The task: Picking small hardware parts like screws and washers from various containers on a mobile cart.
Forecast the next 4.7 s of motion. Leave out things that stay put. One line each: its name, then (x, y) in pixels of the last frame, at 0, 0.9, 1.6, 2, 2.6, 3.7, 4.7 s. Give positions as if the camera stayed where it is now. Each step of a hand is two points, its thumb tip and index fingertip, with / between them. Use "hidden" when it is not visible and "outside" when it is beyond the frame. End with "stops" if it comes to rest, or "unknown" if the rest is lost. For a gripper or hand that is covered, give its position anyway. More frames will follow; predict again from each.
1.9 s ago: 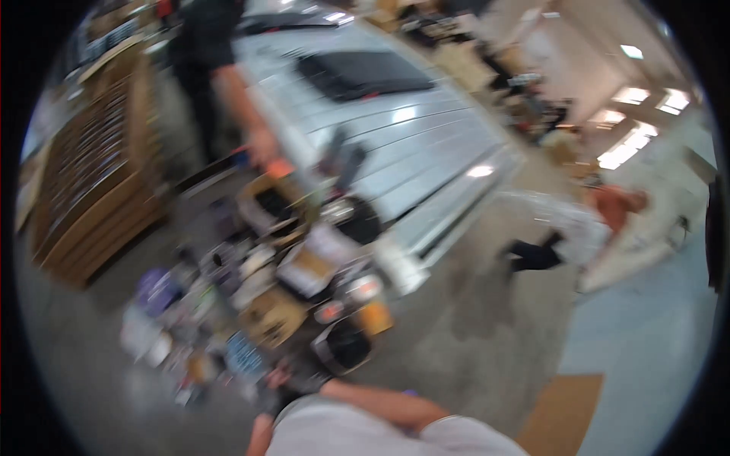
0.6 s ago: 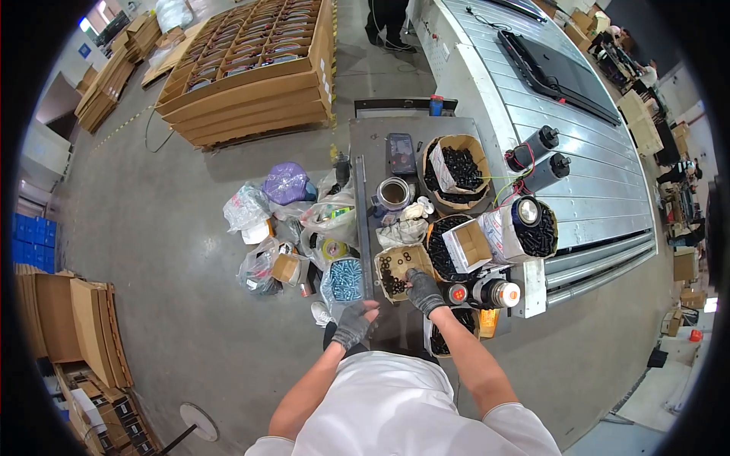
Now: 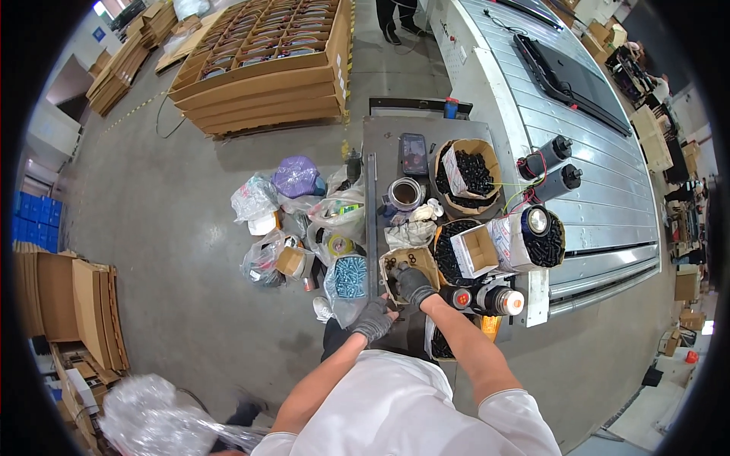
bunch of small dark washers: hidden hidden (408, 278) (402, 292) (402, 321) (408, 304) (407, 301)
left hand: (396, 314)/(386, 294) (375, 326)/(375, 323) (378, 322)/(380, 320) (373, 313)/(377, 308) (376, 317)/(379, 313) (399, 313)/(397, 308) (399, 305)/(401, 303)
right hand: (397, 285)/(393, 273) (397, 285)/(388, 273) (410, 275)/(404, 274) (424, 285)/(402, 279) (412, 322)/(404, 307) (423, 309)/(416, 287) (417, 304)/(416, 288)

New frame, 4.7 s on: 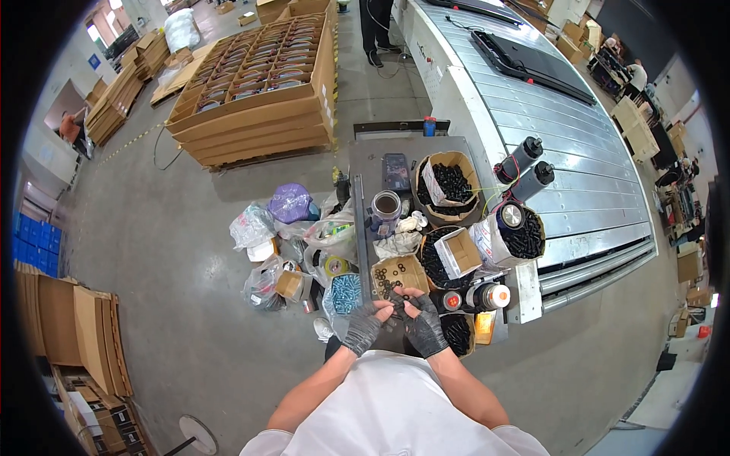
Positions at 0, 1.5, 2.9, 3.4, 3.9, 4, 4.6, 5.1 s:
bunch of small dark washers: (397, 303) (394, 305) (358, 325) (357, 326) (362, 318) (365, 313) (383, 295) (384, 291)
left hand: (390, 308)/(392, 307) (390, 310)/(391, 306) (353, 324)/(358, 320) (352, 325)/(357, 321) (358, 317)/(363, 313) (360, 312)/(365, 309) (376, 298)/(377, 292) (377, 293)/(376, 288)
right hand: (406, 305)/(405, 291) (402, 310)/(403, 293) (391, 287)/(391, 282) (390, 291)/(389, 287) (396, 286)/(396, 285) (402, 284)/(399, 282) (403, 302)/(396, 289) (392, 302)/(391, 287)

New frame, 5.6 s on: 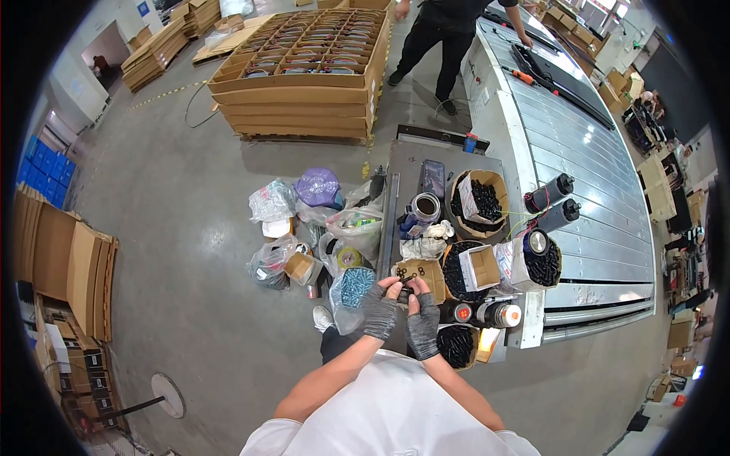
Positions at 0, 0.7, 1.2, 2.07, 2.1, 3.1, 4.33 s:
bunch of small dark washers: (406, 288) (409, 285) (412, 289) (426, 335) (426, 336) (424, 370) (381, 357)
left hand: (399, 285)/(398, 279) (400, 285)/(400, 279) (406, 289)/(407, 283) (421, 334)/(425, 326) (420, 336)/(424, 327) (416, 372)/(419, 366) (381, 354)/(382, 351)
right hand: (413, 297)/(416, 280) (419, 294)/(423, 281) (416, 300)/(421, 290) (432, 340)/(435, 335) (432, 342)/(435, 337) (428, 375)/(430, 371) (445, 354)/(442, 344)

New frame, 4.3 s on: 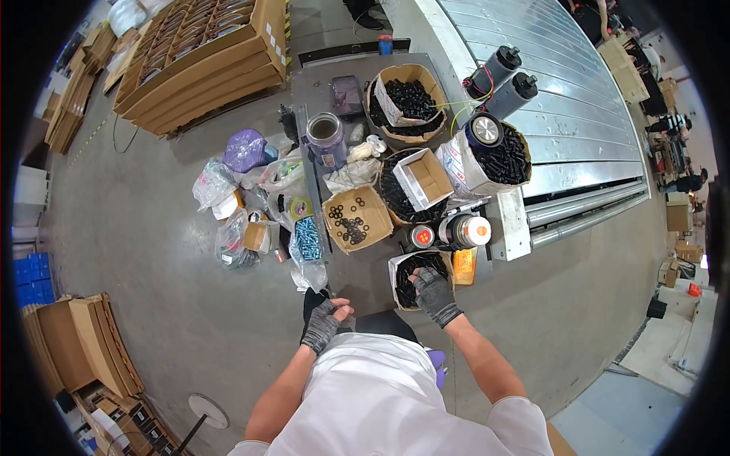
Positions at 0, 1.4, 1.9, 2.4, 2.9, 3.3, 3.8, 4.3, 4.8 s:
black screw: hidden (423, 254) (411, 285) (393, 294) (372, 290) (350, 287) (334, 279) (317, 287) (322, 268)
left hand: (346, 308)/(348, 304) (395, 250)/(391, 238) (386, 252)/(380, 248) (364, 284)/(361, 272) (366, 297)/(367, 283) (347, 292)/(347, 280) (330, 279)/(331, 272) (315, 283)/(316, 276) (319, 270)/(321, 262)
right hand: (419, 289)/(412, 279) (431, 250)/(430, 249) (415, 288)/(413, 284) (389, 300)/(390, 293) (374, 292)/(377, 281) (354, 291)/(355, 281) (347, 270)/(348, 261) (363, 224)/(367, 211) (364, 220)/(363, 216)

